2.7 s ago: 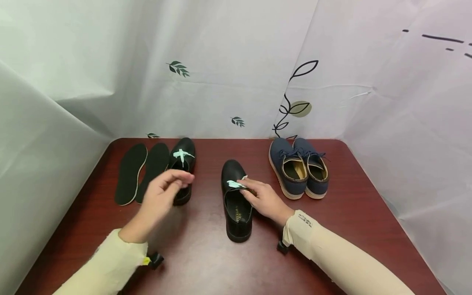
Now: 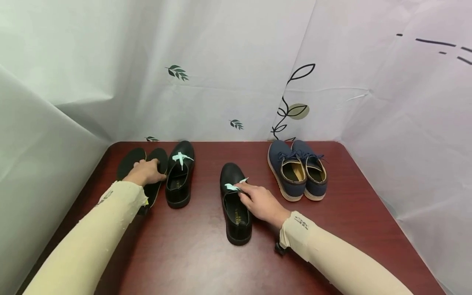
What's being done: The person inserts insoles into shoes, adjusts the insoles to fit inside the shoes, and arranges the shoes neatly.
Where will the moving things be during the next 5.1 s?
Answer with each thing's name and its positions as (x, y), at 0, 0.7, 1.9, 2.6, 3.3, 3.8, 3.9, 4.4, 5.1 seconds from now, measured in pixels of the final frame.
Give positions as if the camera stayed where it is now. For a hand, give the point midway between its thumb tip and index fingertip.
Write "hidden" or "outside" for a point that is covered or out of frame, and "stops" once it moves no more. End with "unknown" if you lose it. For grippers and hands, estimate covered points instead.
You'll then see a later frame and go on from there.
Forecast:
black insole with blue underside: (153, 178) (153, 179) (142, 174) (166, 187) (205, 235) (214, 237) (216, 235) (224, 223) (221, 229)
left hand: (155, 169) (155, 170) (141, 168) (161, 178) (207, 224) (216, 229) (217, 226) (224, 212) (233, 225)

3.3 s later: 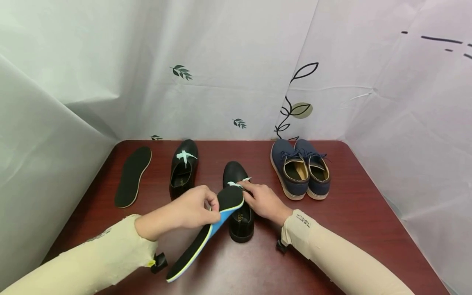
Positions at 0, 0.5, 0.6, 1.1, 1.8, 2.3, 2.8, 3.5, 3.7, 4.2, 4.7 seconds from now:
black insole with blue underside: (207, 231) (216, 233) (218, 231) (226, 220) (223, 226) (233, 222) (233, 217) (235, 214) stops
left hand: (209, 220) (218, 225) (219, 223) (226, 209) (235, 222) (232, 217) (239, 204) (237, 211) (237, 206) (240, 214) (233, 214)

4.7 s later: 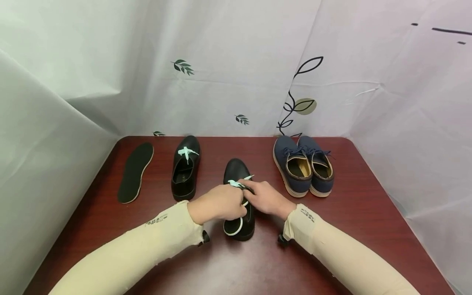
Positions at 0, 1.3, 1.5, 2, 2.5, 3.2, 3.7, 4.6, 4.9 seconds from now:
left hand: (234, 212) (236, 212) (239, 211) (239, 216) (245, 225) (243, 234) (239, 237) (227, 203) (217, 192)
right hand: (235, 187) (234, 188) (234, 187) (234, 187) (234, 187) (235, 187) (234, 188) (238, 190) (233, 225)

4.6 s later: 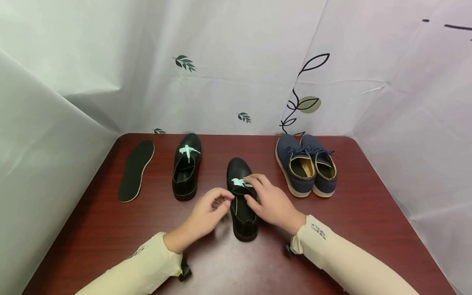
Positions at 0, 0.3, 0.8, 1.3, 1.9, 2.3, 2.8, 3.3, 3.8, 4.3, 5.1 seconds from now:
black leather shoe with mint laces: (242, 198) (242, 199) (238, 197) (226, 177) (217, 169) stops
black insole with blue underside: (243, 206) (242, 204) (240, 204) (228, 187) (218, 176) (216, 173) stops
left hand: (229, 203) (219, 192) (223, 192) (210, 175) (205, 170) (204, 175) (202, 181) (186, 187) (159, 184) (148, 181) (150, 161)
right hand: (241, 190) (234, 226) (234, 234) (220, 212) (211, 195) (208, 192) (206, 193) (201, 185) (179, 189) (172, 189) (172, 202)

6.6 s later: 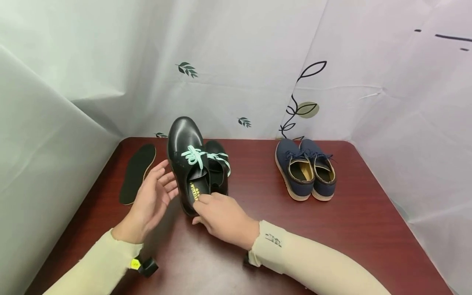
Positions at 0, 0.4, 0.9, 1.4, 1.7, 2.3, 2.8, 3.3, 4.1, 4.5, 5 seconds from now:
black leather shoe with mint laces: (190, 169) (212, 178) (240, 187) (249, 190) (249, 195) stops
left hand: (162, 165) (185, 178) (221, 184) (237, 195) (237, 199) (236, 199) (235, 198) (236, 197) (236, 197) (237, 198) (228, 220)
right hand: (191, 222) (215, 234) (239, 237) (244, 238) (244, 236) (241, 229) (244, 189) (247, 186) stops

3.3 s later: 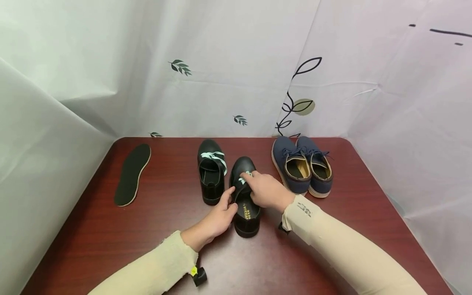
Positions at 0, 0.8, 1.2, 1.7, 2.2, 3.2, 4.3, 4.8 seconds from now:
black insole with blue underside: (132, 175) (132, 175) (132, 175) (132, 175) (132, 175) (134, 177) (141, 189) (165, 196)
left hand: (232, 197) (232, 196) (233, 198) (224, 220) (155, 167) (137, 172) (137, 184) (159, 189)

